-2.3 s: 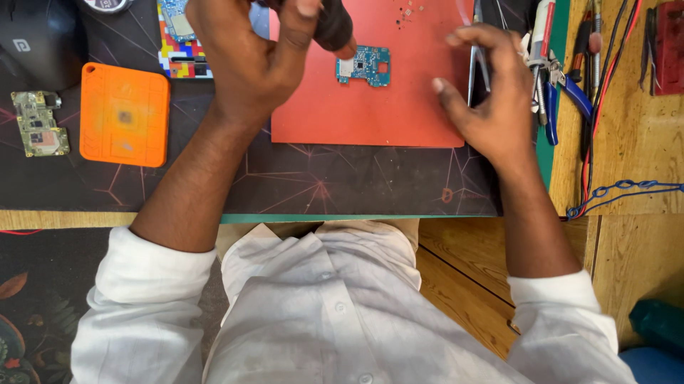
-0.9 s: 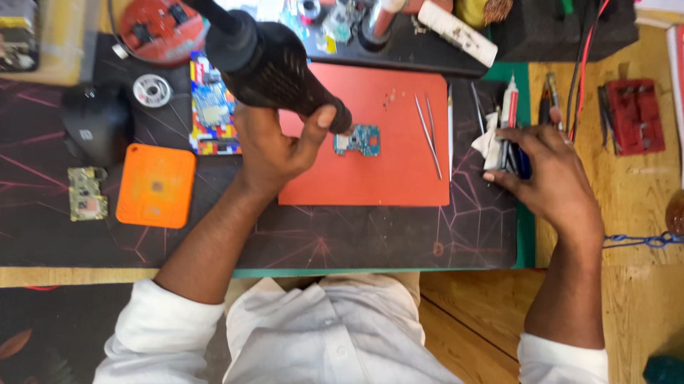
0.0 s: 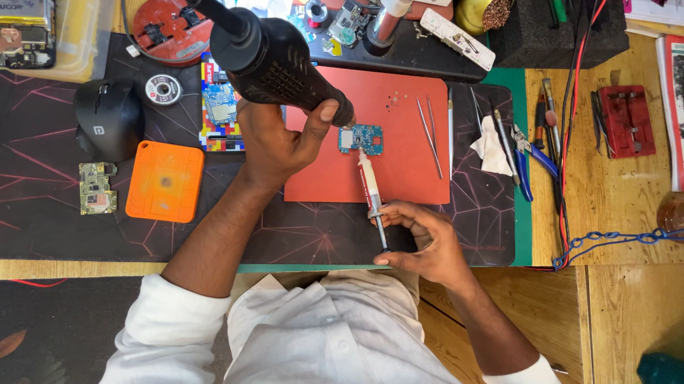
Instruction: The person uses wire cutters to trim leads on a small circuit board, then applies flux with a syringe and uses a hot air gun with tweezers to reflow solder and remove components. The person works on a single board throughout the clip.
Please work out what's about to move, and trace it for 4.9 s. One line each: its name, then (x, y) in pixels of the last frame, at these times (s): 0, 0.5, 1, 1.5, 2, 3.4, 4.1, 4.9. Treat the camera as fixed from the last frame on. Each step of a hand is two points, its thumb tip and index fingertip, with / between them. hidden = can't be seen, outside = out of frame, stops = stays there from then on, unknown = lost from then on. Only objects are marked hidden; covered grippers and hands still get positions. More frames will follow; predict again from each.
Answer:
black hot air gun: (274, 64) (275, 64) (274, 64) (272, 63) (258, 55) (274, 48) (322, 41) (308, 60)
flux syringe: (370, 188) (370, 187) (372, 184) (378, 179) (482, 95) (539, 96) stops
silver metal tweezers: (431, 137) (431, 137) (431, 137) (431, 137) (431, 137) (460, 152) (445, 167) (443, 155)
left hand: (333, 102)/(314, 86) (334, 100)/(313, 84) (335, 100)/(314, 84) (332, 97)/(314, 84) (327, 93)/(312, 81) (329, 108)/(304, 85) (361, 95)/(333, 64) (358, 111)/(335, 80)
right hand: (377, 261)/(380, 208) (380, 259)/(383, 205) (381, 256)/(386, 202) (386, 255)/(393, 201) (464, 161)/(484, 114) (427, 121)/(432, 116) (407, 147)/(417, 122) (396, 141)/(406, 120)

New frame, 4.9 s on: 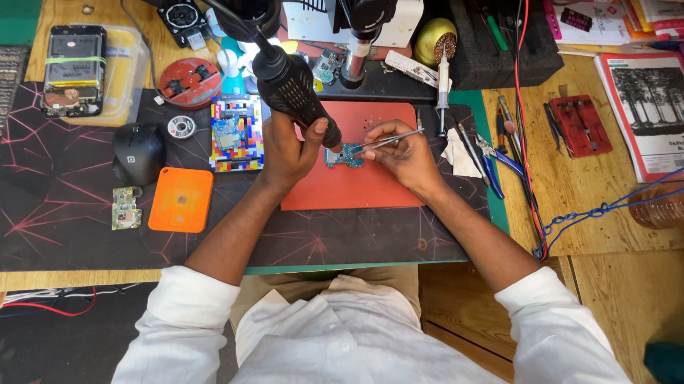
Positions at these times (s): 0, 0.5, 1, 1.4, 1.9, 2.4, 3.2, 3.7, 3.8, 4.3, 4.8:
left hand: (325, 118)/(308, 102) (326, 124)/(311, 108) (327, 123)/(311, 106) (327, 124)/(312, 109) (329, 126)/(311, 110) (326, 125)/(310, 109) (332, 128)/(309, 112) stops
right hand: (367, 153)/(372, 136) (369, 150)/(372, 131) (372, 150)/(378, 124) (375, 148)/(383, 127) (376, 148)/(384, 130) (376, 149)/(384, 131) (372, 153)/(379, 133) stops

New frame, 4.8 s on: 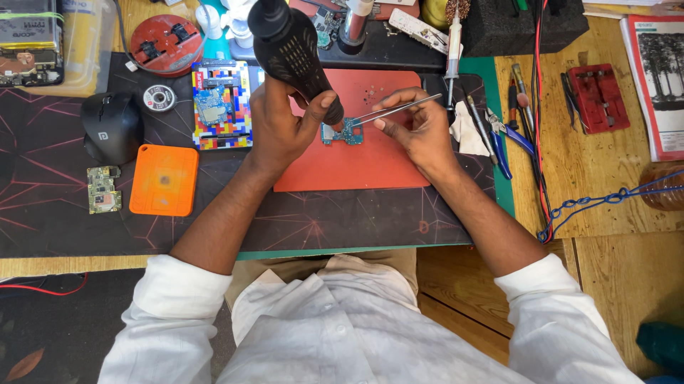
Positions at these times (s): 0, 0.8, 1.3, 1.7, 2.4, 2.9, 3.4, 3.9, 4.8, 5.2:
black hot air gun: (289, 53) (301, 68) (300, 75) (301, 67) (295, 60) (296, 61) (288, 57) (291, 61) stops
silver metal tweezers: (395, 109) (397, 114) (394, 118) (394, 116) (392, 118) (390, 118) (390, 120) stops
left hand: (333, 95)/(307, 74) (340, 110)/(312, 85) (338, 112)/(312, 90) (338, 107)/(312, 84) (333, 102)/(308, 82) stops
right hand: (377, 125)/(387, 104) (380, 131)/(389, 110) (379, 135)/(390, 117) (379, 135)/(389, 115) (373, 136)/(382, 117) (372, 134)/(381, 115) (372, 136)/(381, 119) stops

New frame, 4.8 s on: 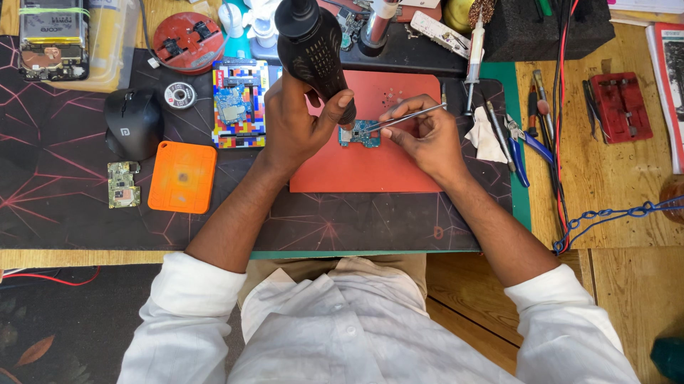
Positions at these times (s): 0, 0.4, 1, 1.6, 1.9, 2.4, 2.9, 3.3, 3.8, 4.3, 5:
black hot air gun: (311, 51) (312, 52) (309, 53) (312, 54) (314, 55) (310, 53) (307, 53) (301, 53) (293, 53) (288, 57) (291, 60)
silver metal tweezers: (404, 117) (404, 118) (403, 118) (404, 118) (403, 118) (404, 118) (405, 119) (410, 116) (441, 104) (400, 145) (428, 112)
left hand: (351, 95)/(324, 71) (351, 95)/(324, 70) (350, 94)/(324, 67) (351, 96)/(328, 70) (353, 97)/(329, 71) (351, 95)/(327, 71) (348, 94)/(324, 71) (344, 90)/(320, 70) (337, 88)/(314, 73) (332, 88)/(308, 73) (335, 91)/(310, 77)
right hand: (387, 132)/(397, 116) (386, 132)/(396, 116) (386, 133)/(395, 115) (385, 133)/(395, 117) (385, 132)/(394, 116) (385, 133)/(395, 117) (386, 134)/(396, 118) (392, 130)/(405, 113) (428, 105)/(440, 98) (404, 143)/(398, 139) (411, 126)/(430, 103)

